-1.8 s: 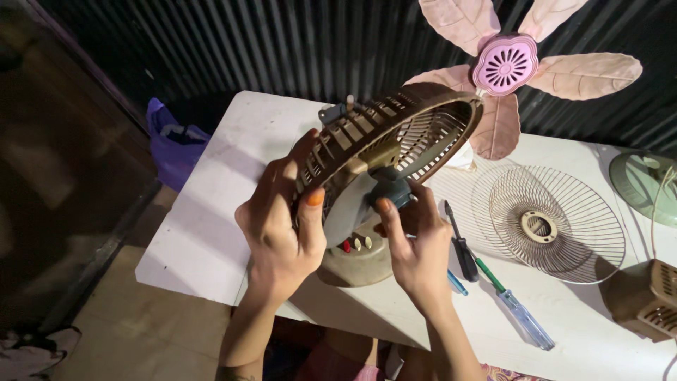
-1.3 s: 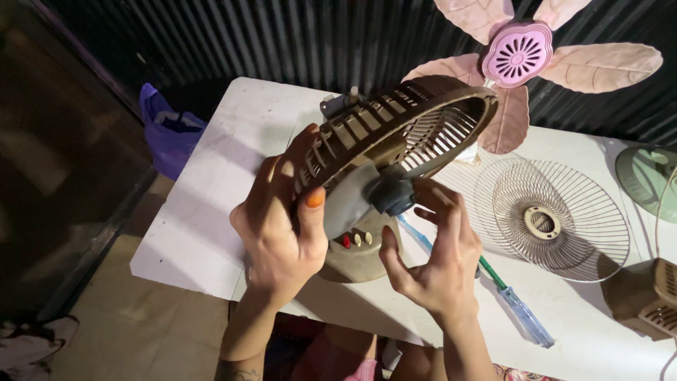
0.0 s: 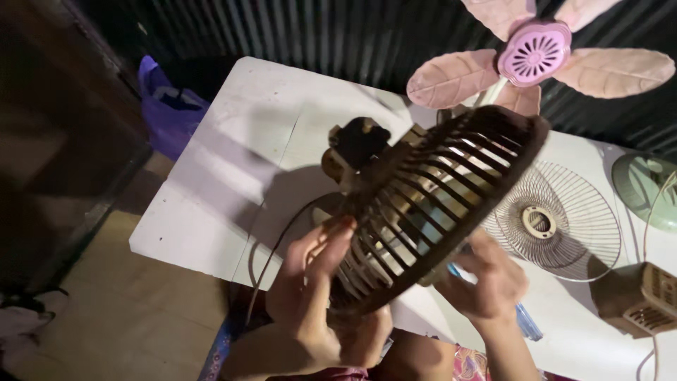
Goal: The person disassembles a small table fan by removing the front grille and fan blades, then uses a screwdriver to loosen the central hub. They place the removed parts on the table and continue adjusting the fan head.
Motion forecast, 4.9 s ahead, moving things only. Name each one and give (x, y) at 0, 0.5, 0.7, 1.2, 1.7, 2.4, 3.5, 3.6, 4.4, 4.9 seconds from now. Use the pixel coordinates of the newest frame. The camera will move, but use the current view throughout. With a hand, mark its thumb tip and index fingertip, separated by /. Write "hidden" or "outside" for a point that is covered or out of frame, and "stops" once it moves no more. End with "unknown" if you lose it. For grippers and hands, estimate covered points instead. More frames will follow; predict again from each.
brown table fan: (407, 206) (435, 228) (442, 233) (436, 213) (432, 215) (390, 154) (363, 175) (376, 180) (371, 170) (385, 180)
three-blade fan propeller: (439, 224) (472, 251) (472, 251) (469, 228) (460, 235) (475, 283) (517, 210) (525, 218) (556, 236) (556, 236)
left hand: (388, 294)/(344, 221) (341, 229)/(354, 202) (355, 262)/(366, 249) (370, 273)/(372, 254) (376, 269)/(375, 250) (384, 262)/(378, 245) (324, 236)/(266, 205) (327, 250)/(266, 197) (273, 152)/(275, 122) (286, 165)/(284, 128)
right hand: (442, 247)/(464, 241) (449, 276)/(473, 243) (464, 247)/(471, 221) (489, 230)/(465, 211) (489, 236)/(461, 215) (529, 279)/(477, 253) (503, 196)/(544, 191) (521, 206)/(562, 207) (469, 289)/(502, 267) (494, 315)/(515, 301)

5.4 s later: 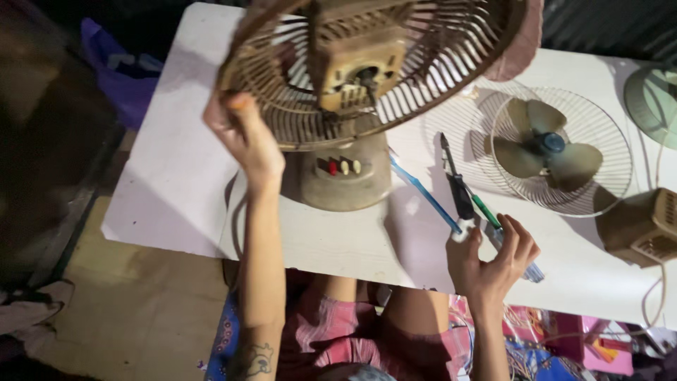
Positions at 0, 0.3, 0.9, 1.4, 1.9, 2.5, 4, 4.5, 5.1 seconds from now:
brown table fan: (355, 95) (359, 92) (355, 91) (348, 85) (350, 88) (346, 85) (365, 82) stops
left hand: (243, 102)/(251, 81) (252, 84)/(262, 56) (241, 79)/(263, 63) (224, 73)/(243, 45) (234, 70)/(256, 56) (231, 84)/(240, 62) (254, 119)/(262, 84) (255, 120)/(256, 88) (245, 125)/(250, 94)
right hand: (476, 234)/(500, 217) (479, 236)/(501, 219) (499, 236)/(515, 224) (514, 232)/(528, 212) (373, 154)/(397, 116) (341, 121)/(363, 88) (359, 136)/(392, 92) (363, 130)/(392, 98) (352, 138)/(382, 95)

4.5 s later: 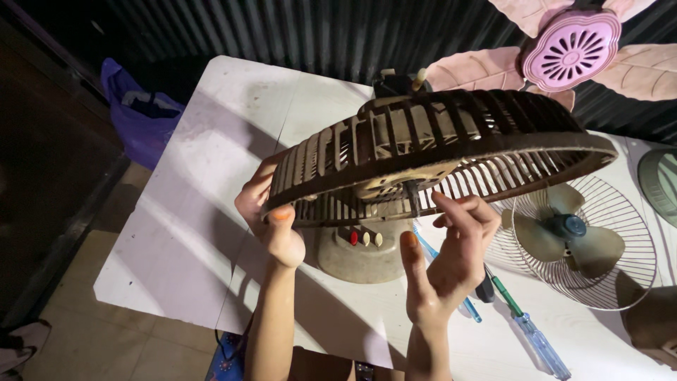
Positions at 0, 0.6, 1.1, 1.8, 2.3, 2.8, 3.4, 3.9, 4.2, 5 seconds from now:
brown table fan: (404, 176) (403, 176) (400, 179) (401, 176) (401, 176) (400, 177) (398, 179) (374, 167) (377, 177) (385, 179)
green-shaft screwdriver with clear handle: (527, 326) (527, 326) (527, 326) (527, 326) (527, 326) (527, 326) (527, 326) (527, 326) (523, 329) (485, 296)
left hand: (285, 210)/(286, 166) (274, 215)/(278, 170) (264, 218)/(281, 161) (265, 219)/(282, 157) (264, 217)/(281, 158) (263, 220)/(278, 158) (260, 221)/(280, 163) (210, 209)/(208, 179) (235, 198)/(219, 175) (264, 188)/(280, 151)
right hand: (402, 231)/(434, 197) (388, 234)/(423, 193) (384, 249)/(416, 197) (381, 247)/(433, 200) (373, 255)/(414, 194) (381, 261)/(422, 206) (364, 242)/(419, 206) (428, 288)/(444, 265) (509, 323)/(523, 305) (484, 311)/(480, 292)

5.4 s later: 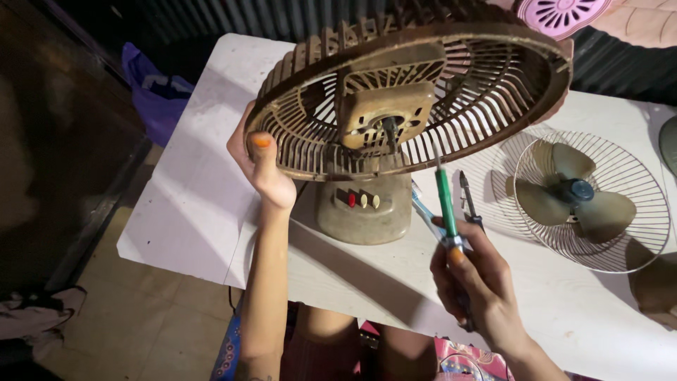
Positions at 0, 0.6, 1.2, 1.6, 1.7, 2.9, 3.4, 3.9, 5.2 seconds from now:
brown table fan: (383, 129) (380, 131) (367, 122) (369, 121) (369, 119) (367, 115) (371, 118) (381, 122) (382, 115)
green-shaft screwdriver with clear handle: (453, 243) (427, 244) (440, 240) (432, 226) (430, 222) (412, 217) (440, 226) (516, 233) (498, 240)
black-handled screwdriver: (472, 212) (472, 212) (472, 212) (472, 212) (472, 212) (472, 212) (472, 212) (472, 212) (455, 220)
left hand: (259, 136)/(283, 105) (261, 135)/(282, 109) (245, 128)/(258, 96) (246, 126)/(258, 98) (246, 128)/(257, 98) (238, 133)/(235, 112) (241, 136)/(237, 119) (260, 137)/(276, 109) (275, 123)/(288, 90)
right hand: (455, 251)/(439, 226) (448, 244)/(413, 233) (446, 229)/(407, 220) (433, 217)/(402, 211) (431, 216)/(400, 207) (403, 212)/(376, 214) (450, 229)/(421, 215) (509, 243)/(523, 252) (475, 225)/(448, 242)

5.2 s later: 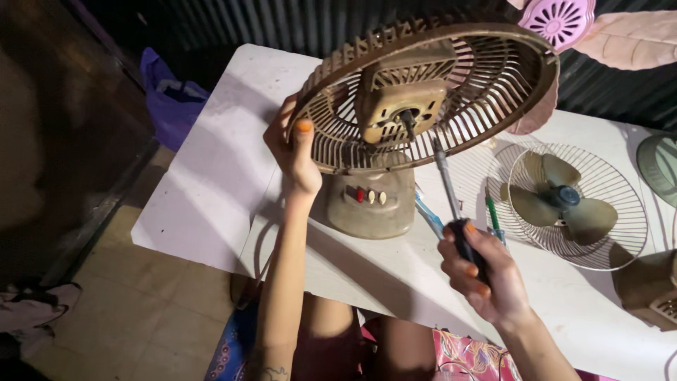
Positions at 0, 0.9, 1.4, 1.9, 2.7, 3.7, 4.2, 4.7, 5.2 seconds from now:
black-handled screwdriver: (457, 220) (441, 202) (439, 200) (456, 193) (459, 174) (470, 179) (475, 176) (477, 181) (473, 184)
left hand: (306, 121)/(314, 96) (303, 122)/(313, 100) (302, 120)/(310, 97) (309, 126)/(310, 110) (311, 109)/(317, 97) (311, 117)/(318, 100) (312, 115)/(318, 96) stops
right hand: (475, 225)/(450, 240) (458, 204)/(429, 219) (455, 203)/(429, 221) (452, 206)/(465, 210) (464, 182)/(492, 170) (472, 201)/(477, 192) (482, 188)/(502, 177) (494, 165)/(465, 188) (476, 197)/(478, 187)

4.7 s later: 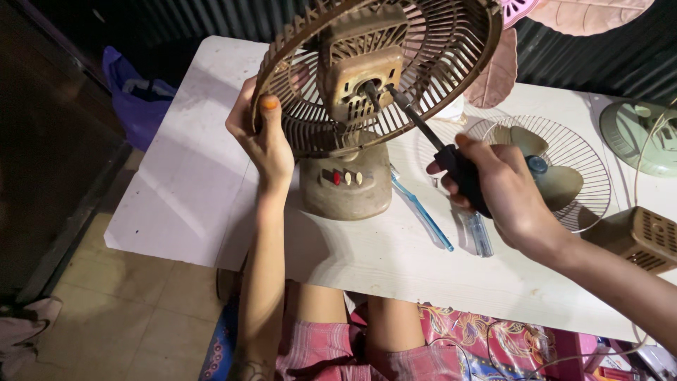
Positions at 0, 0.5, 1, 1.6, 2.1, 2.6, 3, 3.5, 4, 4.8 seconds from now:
black-handled screwdriver: (442, 150) (440, 155) (437, 151) (440, 155) (432, 161) (415, 166) (404, 178) (406, 171) (399, 176) (410, 174)
left hand: (273, 93)/(277, 77) (273, 94)/(278, 76) (274, 96)/(277, 78) (275, 96)/(280, 77) (276, 98)/(280, 78) (271, 97)/(277, 76) (260, 95)/(269, 68) (260, 80)/(270, 57) (267, 70)/(281, 63) (265, 75)/(282, 69)
right hand: (457, 133)/(433, 160) (444, 167)/(446, 159) (448, 153)/(438, 156) (446, 145)/(435, 171) (434, 156)/(425, 173) (417, 166)/(409, 182) (426, 179)/(392, 171) (405, 182)/(398, 171) (397, 186)/(393, 189) (405, 180)/(405, 179)

